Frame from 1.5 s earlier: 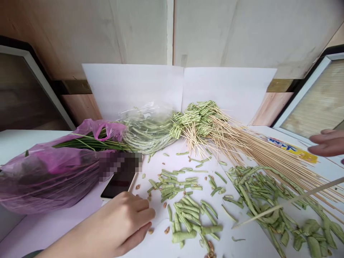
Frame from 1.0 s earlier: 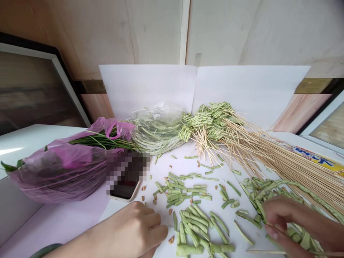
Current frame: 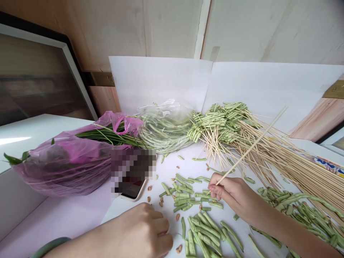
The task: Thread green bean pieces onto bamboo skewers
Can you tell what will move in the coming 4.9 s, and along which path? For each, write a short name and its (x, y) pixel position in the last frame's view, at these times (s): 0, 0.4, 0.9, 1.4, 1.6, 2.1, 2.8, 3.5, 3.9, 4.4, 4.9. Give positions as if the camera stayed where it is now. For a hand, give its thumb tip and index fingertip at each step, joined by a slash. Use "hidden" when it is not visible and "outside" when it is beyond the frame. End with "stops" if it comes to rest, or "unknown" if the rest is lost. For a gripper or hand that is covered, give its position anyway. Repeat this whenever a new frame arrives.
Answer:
bamboo skewer: (250, 146) (250, 156) (250, 149) (251, 158) (248, 154) (247, 158) (238, 155) (221, 146) (221, 149) (213, 150) (199, 139)
bunch of green bean pieces: hidden hidden hidden hidden hidden (202, 194) (205, 190) (187, 190) (185, 190) (184, 189) (182, 182)
right hand: (210, 184)/(214, 196) (208, 186)/(214, 198) (210, 185)/(215, 197) (209, 185)/(213, 196) (209, 185)/(214, 196) (209, 187)/(212, 198) (211, 181)/(214, 193) (190, 179)/(193, 189) (189, 181)/(191, 191) (188, 182)/(191, 191) (183, 171)/(187, 180)

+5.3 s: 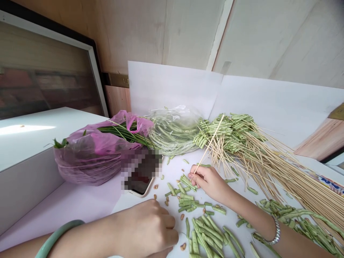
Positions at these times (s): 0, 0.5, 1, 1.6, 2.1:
bamboo skewer: (208, 145) (198, 151) (208, 142) (209, 145) (212, 148)
bunch of green bean pieces: (188, 183) (187, 184) (192, 180) (199, 183) (199, 184)
right hand: (189, 174)/(193, 183) (186, 178)/(191, 186) (189, 168)/(196, 177) (197, 172)/(202, 179) (198, 175)/(203, 184)

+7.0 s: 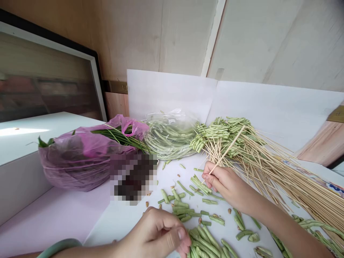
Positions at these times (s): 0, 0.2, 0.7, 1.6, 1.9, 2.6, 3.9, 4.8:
bamboo skewer: (224, 154) (230, 153) (231, 151) (234, 151) (233, 151) (226, 156) (226, 154) (220, 154)
bunch of green bean pieces: (200, 186) (202, 182) (203, 181) (205, 180) (205, 181) (203, 184) (193, 192) (189, 191)
left hand: (187, 226)/(192, 253) (190, 231)/outside (190, 232)/outside (190, 239)/outside (189, 240)/outside (191, 241)/outside (175, 238)/(185, 211) (175, 239)/(185, 211)
right hand: (205, 172)/(211, 183) (208, 170)/(212, 181) (209, 170)/(213, 179) (210, 169)/(215, 178) (210, 170)/(216, 181) (207, 174)/(214, 183) (199, 178)/(204, 190) (194, 178)/(201, 188)

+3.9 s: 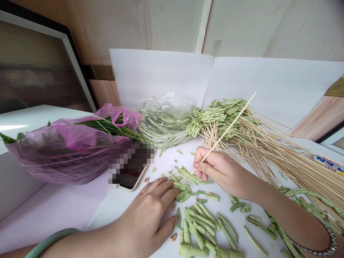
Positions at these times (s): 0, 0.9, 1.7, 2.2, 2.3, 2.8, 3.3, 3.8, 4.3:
bamboo skewer: (221, 136) (215, 137) (203, 142) (218, 132) (218, 132) (225, 127) (228, 126) (226, 126) (223, 131)
bunch of green bean pieces: (188, 176) (185, 175) (182, 178) (187, 166) (187, 166) (189, 162) (191, 161) (192, 159) (194, 156)
left hand: (173, 216)/(182, 193) (173, 217)/(182, 193) (172, 216)/(182, 192) (172, 219)/(182, 191) (171, 211)/(179, 189) (134, 155)/(139, 155) (133, 152)/(141, 149) (164, 196)/(180, 185) (166, 198)/(181, 188)
right hand: (194, 162)/(200, 173) (190, 162)/(196, 171) (185, 167)/(191, 174) (192, 151)/(199, 161) (193, 151)/(199, 161) (195, 148)/(201, 160) (197, 147)/(202, 157) (196, 145)/(204, 154) (202, 140)/(207, 147)

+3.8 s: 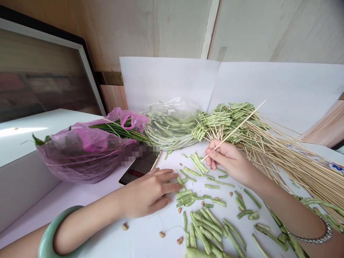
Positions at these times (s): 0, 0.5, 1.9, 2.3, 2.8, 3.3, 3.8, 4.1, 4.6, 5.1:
bamboo skewer: (232, 132) (230, 136) (221, 151) (212, 152) (238, 145) (244, 170) (248, 192) (253, 180) (209, 152) (303, 86)
bunch of green bean pieces: (199, 163) (201, 160) (187, 182) (187, 182) (197, 164) (183, 173) (177, 186) (177, 182) (162, 160) (305, 28)
left hand: (170, 199)/(186, 189) (173, 200)/(187, 192) (178, 201)/(189, 203) (178, 199)/(186, 203) (177, 180)/(168, 176) (173, 175)/(171, 173) (175, 186)/(177, 185) (176, 181)/(176, 182) (161, 157)/(161, 163) (166, 163)/(168, 152)
right hand: (203, 149)/(210, 158) (209, 145)/(214, 152) (194, 173)/(200, 183) (191, 173)/(196, 181) (210, 150)/(213, 161) (205, 166)/(203, 177) (205, 184)/(199, 194) (200, 178)/(198, 186) (261, 143)/(256, 140) (293, 124)/(283, 130)

